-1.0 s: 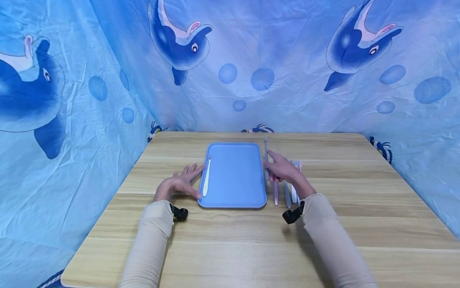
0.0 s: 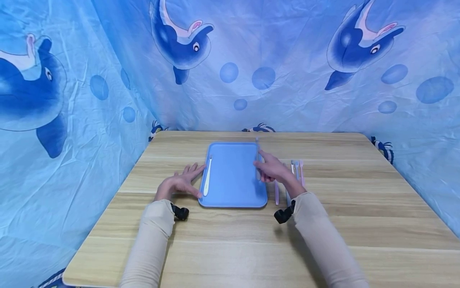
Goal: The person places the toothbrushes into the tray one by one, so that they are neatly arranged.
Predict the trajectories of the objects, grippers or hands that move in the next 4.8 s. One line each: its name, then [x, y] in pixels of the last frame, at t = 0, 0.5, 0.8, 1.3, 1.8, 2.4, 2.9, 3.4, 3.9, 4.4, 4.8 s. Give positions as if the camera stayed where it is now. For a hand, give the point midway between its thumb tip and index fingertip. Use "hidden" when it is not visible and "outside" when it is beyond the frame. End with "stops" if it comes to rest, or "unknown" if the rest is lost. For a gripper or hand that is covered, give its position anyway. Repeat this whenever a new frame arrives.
gray toothbrush: [257, 159] [251, 159] [247, 159] [243, 159] [238, 160] [232, 162] [228, 163] [224, 165] [219, 169] [217, 171] [216, 173]
right hand: [253, 155] [246, 155] [242, 156] [238, 156] [233, 158] [227, 160] [222, 160] [218, 162] [214, 164] [211, 167] [211, 170]

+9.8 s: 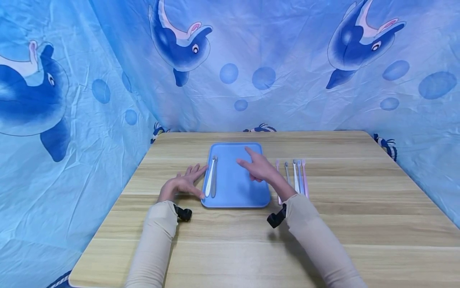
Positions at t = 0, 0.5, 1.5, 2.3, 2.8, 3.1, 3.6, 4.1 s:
right hand: [237, 153] [242, 154] [253, 154] [263, 156] [270, 159] [273, 159] [279, 162] [284, 164]

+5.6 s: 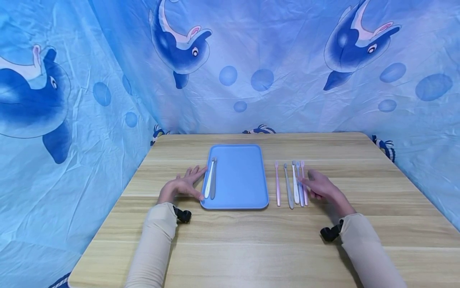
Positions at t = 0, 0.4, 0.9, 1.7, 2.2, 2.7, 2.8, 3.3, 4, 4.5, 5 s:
pink toothbrush: [304, 183] [304, 183] [304, 183] [310, 182] [314, 182] [315, 182] [315, 182] [311, 176] [300, 168] [291, 162] [283, 159]
right hand: [300, 180] [303, 176] [304, 179] [308, 180] [307, 184] [309, 183] [308, 184] [306, 174] [293, 169] [284, 164] [276, 157]

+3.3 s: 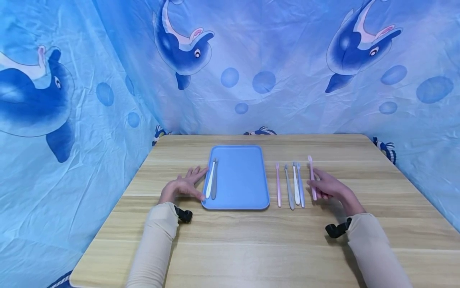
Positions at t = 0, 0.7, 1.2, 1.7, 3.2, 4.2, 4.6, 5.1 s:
pink toothbrush: [312, 178] [301, 170] [292, 164] [284, 161] [263, 159] [255, 157] [253, 157] [250, 158]
right hand: [307, 176] [294, 170] [285, 166] [278, 159] [259, 156] [249, 155] [247, 155] [243, 155]

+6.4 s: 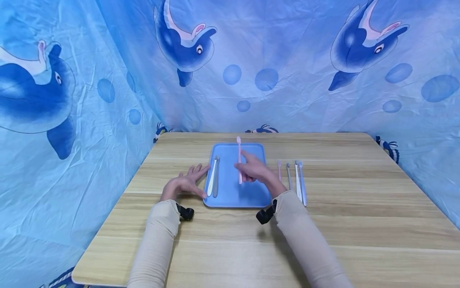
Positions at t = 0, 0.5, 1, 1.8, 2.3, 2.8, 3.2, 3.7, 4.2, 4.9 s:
pink toothbrush: [239, 160] [232, 165] [228, 169] [224, 175] stops
right hand: [233, 157] [225, 164] [221, 166] [218, 173] [215, 177] [215, 178] [216, 176] [219, 173] [226, 163] [249, 159]

